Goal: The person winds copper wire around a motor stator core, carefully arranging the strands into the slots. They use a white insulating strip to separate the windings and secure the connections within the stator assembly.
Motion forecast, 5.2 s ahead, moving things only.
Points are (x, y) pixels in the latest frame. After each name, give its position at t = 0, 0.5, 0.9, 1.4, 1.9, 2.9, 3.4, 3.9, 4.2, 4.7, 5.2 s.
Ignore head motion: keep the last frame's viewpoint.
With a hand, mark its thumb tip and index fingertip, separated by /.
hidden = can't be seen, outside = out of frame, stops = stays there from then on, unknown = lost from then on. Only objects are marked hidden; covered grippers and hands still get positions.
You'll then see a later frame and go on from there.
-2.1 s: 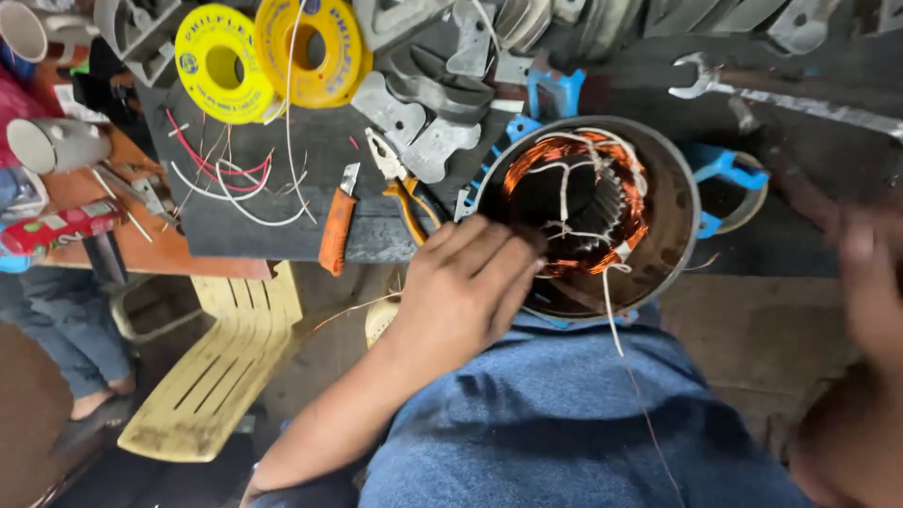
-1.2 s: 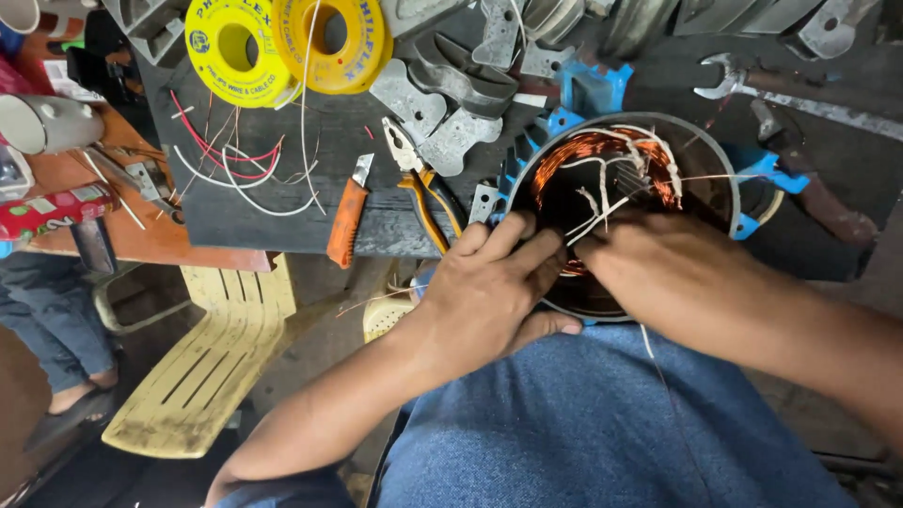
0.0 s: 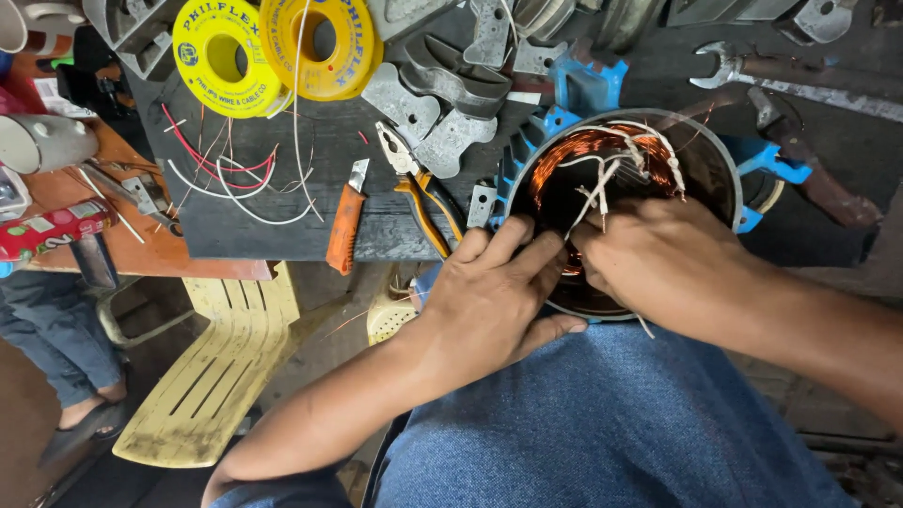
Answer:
left hand: (583, 329)/(547, 264) (533, 249)/(576, 202) (595, 232)/(571, 200) (595, 249)/(587, 220) (572, 244)/(575, 214) (551, 245)/(572, 210) (597, 238)/(595, 230) (594, 260)/(557, 267) (604, 257)/(575, 263) (587, 263)/(587, 262) (624, 321)/(633, 310)
right hand: (611, 277)/(618, 286) (593, 271)/(599, 233) (642, 228)/(642, 133) (637, 270)/(615, 251) (647, 245)/(636, 233) (682, 302)/(664, 283) (723, 309)/(690, 290) (739, 315)/(714, 293) (757, 326)/(737, 299) (760, 346)/(723, 312) (709, 383)/(694, 369)

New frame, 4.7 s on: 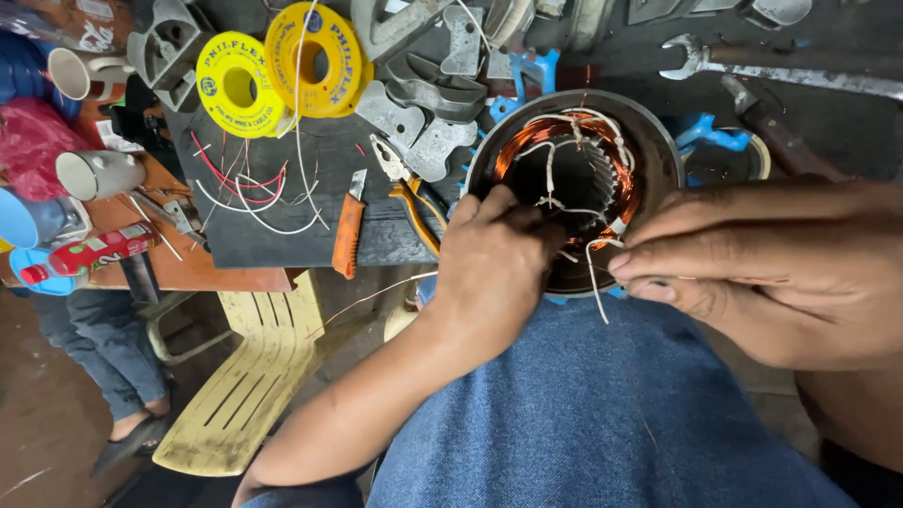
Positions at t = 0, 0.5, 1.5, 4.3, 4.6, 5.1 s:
long white insulating sleeve: (298, 110) (298, 110) (298, 110) (721, 237) (681, 210) (726, 214)
left hand: (548, 249)/(550, 249) (558, 289)/(568, 280) (510, 206)/(510, 159) (600, 229)/(592, 222) (570, 202)/(591, 179) (584, 219)/(600, 147)
right hand: (646, 289)/(617, 263) (591, 320)/(584, 311) (644, 164)/(617, 118) (893, 190)/outside (771, 198)/(781, 185) (786, 223)/(741, 233)

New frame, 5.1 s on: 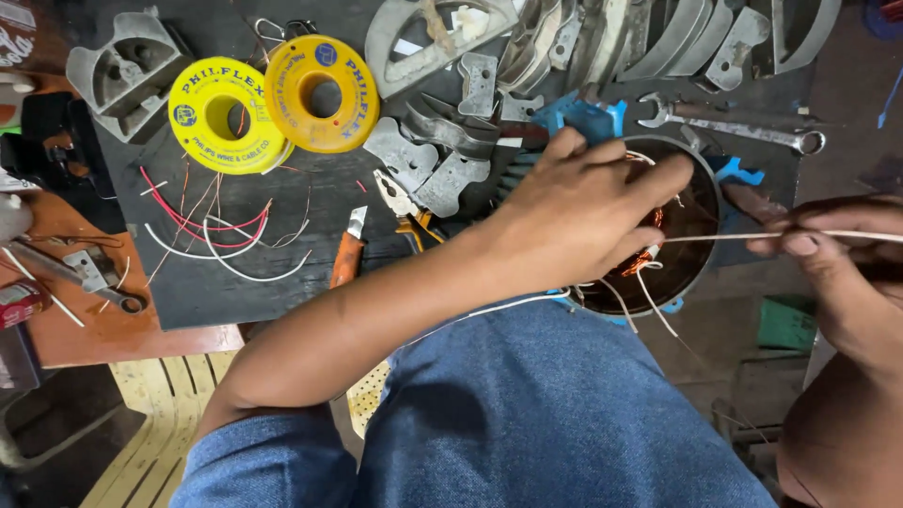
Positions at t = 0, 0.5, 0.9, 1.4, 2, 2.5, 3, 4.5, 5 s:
long white insulating sleeve: (797, 234) (796, 243) (786, 240) (789, 241) (803, 236) (815, 227) (801, 208) outside outside
left hand: (654, 245)/(673, 183) (609, 232)/(669, 209) (603, 249)/(597, 263) (662, 241)/(626, 242) (655, 239)/(651, 253) (655, 244)/(645, 270) (661, 251)/(649, 273) outside outside
right hand: (790, 239)/(743, 250) (809, 244)/(813, 228) (803, 237)/(801, 238) (796, 241)/(809, 232) (763, 226)/(779, 216) (739, 224)/(756, 194) (742, 214)/(736, 208) outside outside

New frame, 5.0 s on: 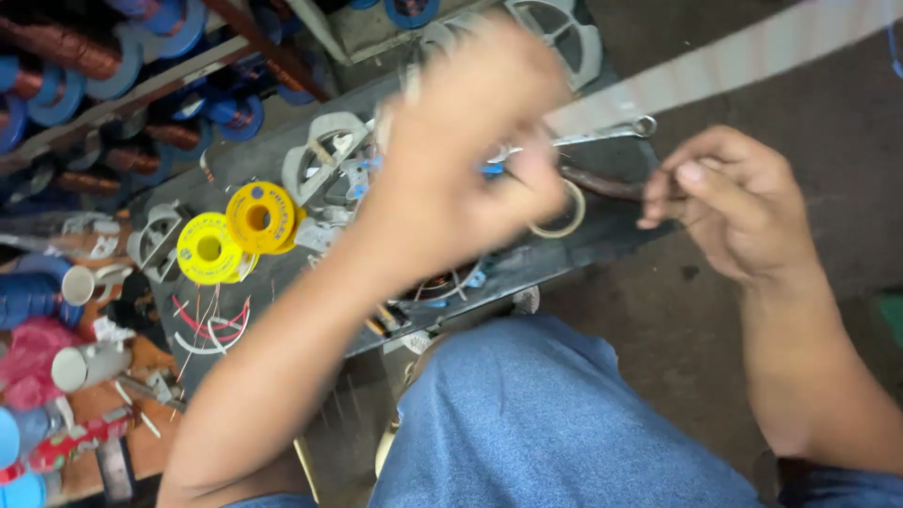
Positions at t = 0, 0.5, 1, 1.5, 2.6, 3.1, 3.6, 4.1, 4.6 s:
orange utility knife: (291, 319) (291, 319) (335, 314) (289, 360) (283, 334) (290, 298) stops
long white insulating sleeve: (720, 68) (375, 292) (295, 344) (289, 351) hidden hidden (177, 322) stops
short white insulating sleeve: hidden hidden hidden hidden (286, 340) (360, 361) (440, 384) (571, 373) (657, 304)
left hand: (507, 133)/(534, 122) outside (308, 349)/(303, 345) (310, 347)/(303, 348) (156, 325)/(157, 320) (107, 368)/(132, 359) (243, 356)/(254, 345) (441, 211)/(433, 182) (454, 191)/(463, 195)
right hand: (682, 178)/(671, 172) (483, 370)/(485, 369) (345, 355)/(350, 329) (319, 373)/(301, 347) (300, 361)/(284, 318) (355, 366)/(347, 345) (444, 350)/(443, 341) (572, 356)/(575, 331) (627, 306)/(608, 301)

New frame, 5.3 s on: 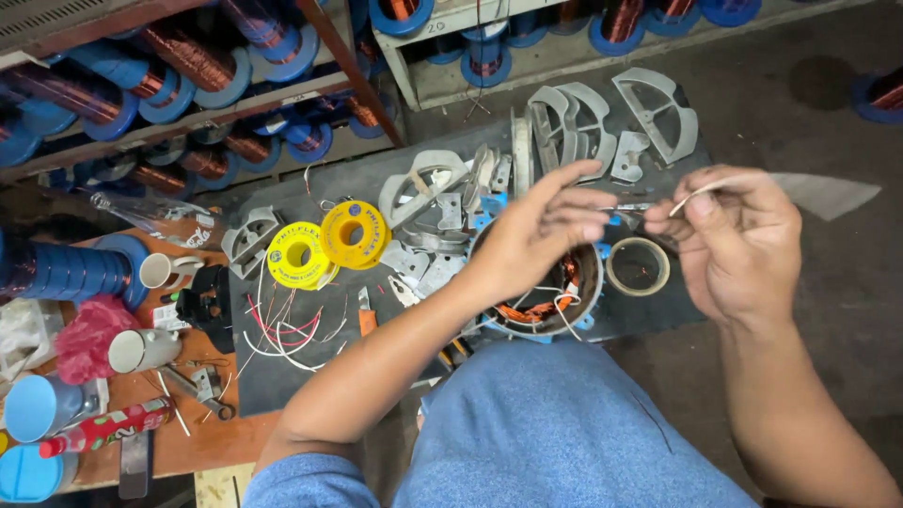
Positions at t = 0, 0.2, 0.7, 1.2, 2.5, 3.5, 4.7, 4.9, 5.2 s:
short white insulating sleeve: (741, 181) (709, 155) (703, 151) (696, 190) (651, 157) (653, 215) (691, 211) (680, 210) (679, 209)
left hand: (599, 232)/(602, 169) (587, 230)/(607, 212) (615, 240)/(615, 257) (616, 238)/(612, 259) (596, 237)/(601, 247) (597, 242)/(601, 239) (602, 250)/(615, 251) (602, 246)/(608, 252) (595, 242)/(605, 246)
right hand: (686, 206)/(694, 190) (650, 194)/(660, 179) (628, 198)/(640, 173) (620, 201)/(638, 181) (625, 218)/(635, 212) (637, 221)/(631, 219) (627, 227)/(643, 216) (620, 229)/(637, 216) (620, 226)/(638, 220)

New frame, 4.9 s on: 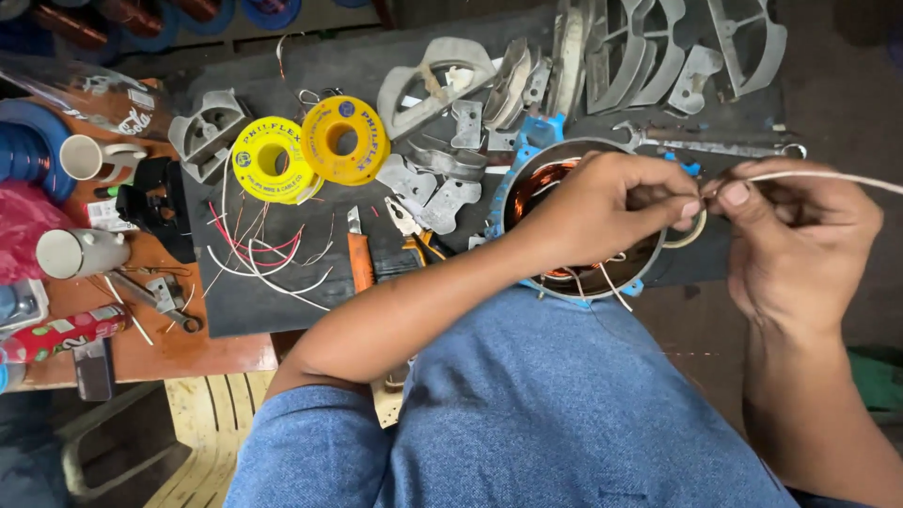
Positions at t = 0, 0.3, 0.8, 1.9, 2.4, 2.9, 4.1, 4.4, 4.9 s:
short white insulating sleeve: (811, 174) (800, 170) (798, 223) (787, 228) (792, 219) (808, 215) (791, 222) (785, 233) (829, 231)
left hand: (693, 208)/(699, 215) (688, 202)/(697, 208) (680, 198)/(685, 212) (669, 210)/(667, 216) (652, 212)/(662, 222) (675, 213)/(685, 222) (653, 224)/(654, 219) (651, 220)/(649, 222) (658, 225)/(665, 224)
right hand: (718, 187)/(740, 171) (710, 180)/(732, 174) (691, 197)/(703, 188) (682, 200)/(693, 200) (684, 207)/(693, 205) (695, 211)/(704, 198) (685, 207)/(688, 204) (680, 202)/(685, 206) (725, 200)/(726, 206)

